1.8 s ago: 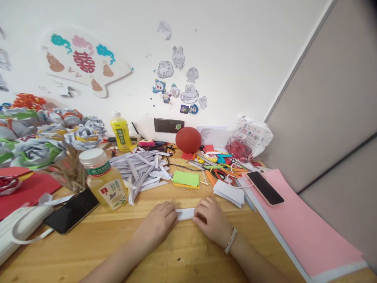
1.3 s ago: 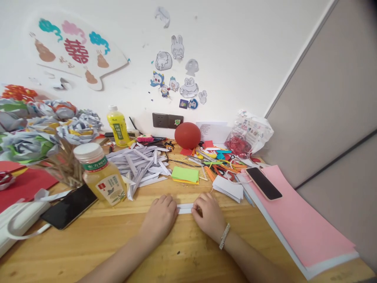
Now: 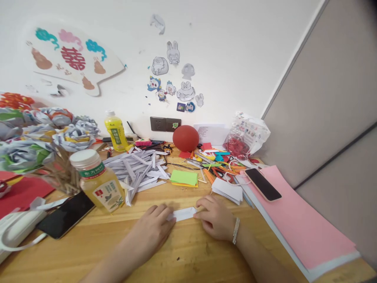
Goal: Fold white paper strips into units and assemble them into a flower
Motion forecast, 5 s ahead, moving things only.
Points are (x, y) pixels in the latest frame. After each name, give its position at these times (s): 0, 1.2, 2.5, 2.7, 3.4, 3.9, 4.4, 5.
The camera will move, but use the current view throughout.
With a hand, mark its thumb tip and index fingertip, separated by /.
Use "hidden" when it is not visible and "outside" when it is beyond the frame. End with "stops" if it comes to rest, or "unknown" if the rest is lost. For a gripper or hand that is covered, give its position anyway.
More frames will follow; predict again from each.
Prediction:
white paper strip: (184, 214) hidden (184, 222) (182, 223) (146, 184) hidden hidden hidden
white paper strip: hidden hidden hidden hidden hidden hidden (220, 187) (181, 216)
left hand: (171, 224)/(175, 225) (185, 233)/(190, 219) (173, 221)/(174, 225) (173, 223)/(175, 225) (146, 187)/(137, 177) (153, 191)/(135, 175) (154, 195)/(144, 174) (178, 238)/(188, 243)
right hand: (202, 218)/(193, 219) (187, 213)/(184, 209) (189, 221)/(188, 218) (189, 220)/(189, 218) (206, 199)/(199, 192) (210, 195)/(204, 191) (227, 191)/(225, 195) (185, 222)/(187, 225)

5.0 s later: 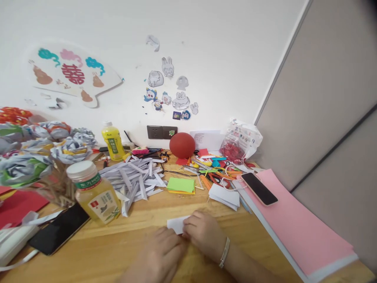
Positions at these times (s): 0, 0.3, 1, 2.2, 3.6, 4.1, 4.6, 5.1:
white paper strip: (178, 225) (179, 225) (181, 228) (187, 228) (176, 234) (175, 225) (179, 234) (179, 230)
left hand: (175, 248)/(185, 253) (178, 248)/(188, 238) (182, 252)/(186, 242) (174, 250)/(182, 238) (174, 242)/(181, 244) (172, 239)/(178, 236) (173, 249)/(175, 260) (175, 242)/(176, 248)
right hand: (183, 231)/(185, 234) (187, 222)/(184, 225) (188, 224)/(187, 227) (198, 234)/(197, 214) (188, 234)/(184, 239) (193, 235)/(184, 239) (188, 243)/(187, 247) (185, 246)/(186, 243)

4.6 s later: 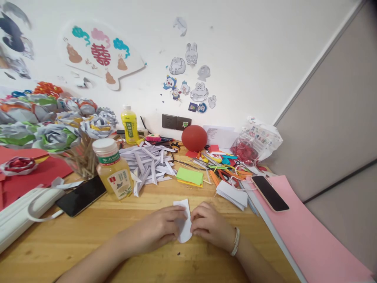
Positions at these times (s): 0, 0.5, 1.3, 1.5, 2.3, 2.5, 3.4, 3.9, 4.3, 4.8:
left hand: (179, 234)/(180, 244) (180, 227)/(181, 233) (179, 226)/(180, 229) (181, 226)/(180, 229) (182, 227)/(182, 229) (182, 226)/(181, 227) stops
right hand: (192, 231)/(191, 234) (188, 233)/(190, 230) (189, 227)/(190, 227) (189, 227)/(190, 227) (188, 226)/(190, 227) (189, 225)/(190, 228) (191, 224)/(191, 227) (191, 225)/(191, 227) (186, 229)/(190, 226) (187, 233)/(191, 223)

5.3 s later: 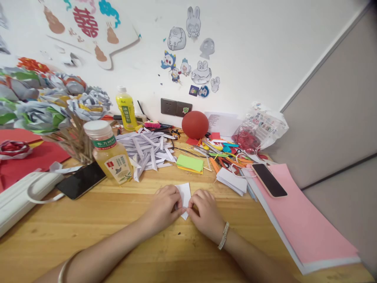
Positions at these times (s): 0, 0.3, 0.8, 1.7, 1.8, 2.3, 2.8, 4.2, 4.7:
left hand: (185, 208)/(180, 209) (184, 209)/(179, 209) (183, 209)/(179, 209) (173, 203)/(181, 202) (175, 214)/(183, 211) (175, 217)/(189, 208) (175, 207)/(181, 214) (178, 197)/(178, 201) (180, 196)/(179, 200)
right hand: (189, 208)/(190, 209) (188, 209)/(190, 209) (190, 212)/(189, 204) (200, 202)/(197, 193) (204, 196)/(200, 189) (191, 212)/(188, 209) (192, 211)/(187, 208) (186, 203)/(188, 203) (187, 202)/(189, 202)

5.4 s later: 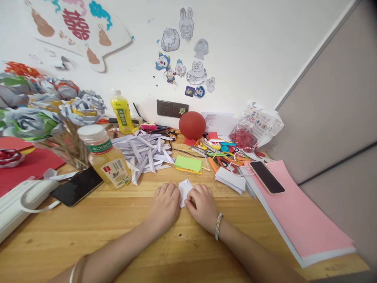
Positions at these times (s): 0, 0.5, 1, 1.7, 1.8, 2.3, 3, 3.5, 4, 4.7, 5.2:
left hand: (177, 196)/(179, 198) (181, 196)/(178, 198) (181, 197)/(177, 199) (181, 197)/(177, 199) (180, 197)/(176, 198) (178, 194)/(178, 194) (183, 211)/(175, 211) (175, 197)/(173, 204) (174, 194)/(173, 200) (173, 195)/(170, 197) (180, 204)/(180, 200)
right hand: (188, 200)/(189, 203) (187, 198)/(189, 201) (185, 213)/(181, 211) (192, 204)/(188, 202) (188, 210)/(184, 206) (186, 210)/(181, 209) (194, 199)/(190, 198) (191, 198)/(193, 199) (192, 196)/(193, 199) (193, 195)/(195, 195) (194, 197)/(196, 196)

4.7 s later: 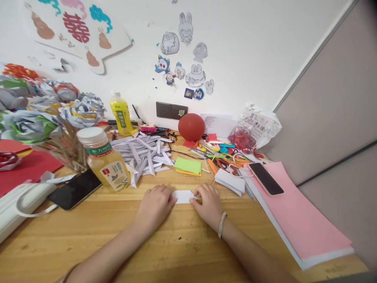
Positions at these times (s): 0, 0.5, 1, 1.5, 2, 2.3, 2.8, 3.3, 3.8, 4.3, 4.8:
left hand: (173, 198)/(170, 200) (180, 206)/(179, 203) (195, 233)/(190, 207) (185, 232)/(195, 207) (183, 233)/(201, 213) (185, 232)/(201, 214) (187, 234)/(198, 212) (184, 214)/(183, 198) (175, 207)/(185, 199) (181, 208)/(180, 205) (172, 200)/(172, 206)
right hand: (193, 198)/(195, 197) (194, 199)/(195, 198) (193, 198)/(194, 198) (196, 196)/(189, 194) (198, 197)/(190, 196) (197, 197)/(190, 195) (197, 198)/(190, 195) (192, 210)/(183, 206) (198, 201)/(187, 197) (194, 199)/(190, 195) (192, 200)/(193, 201)

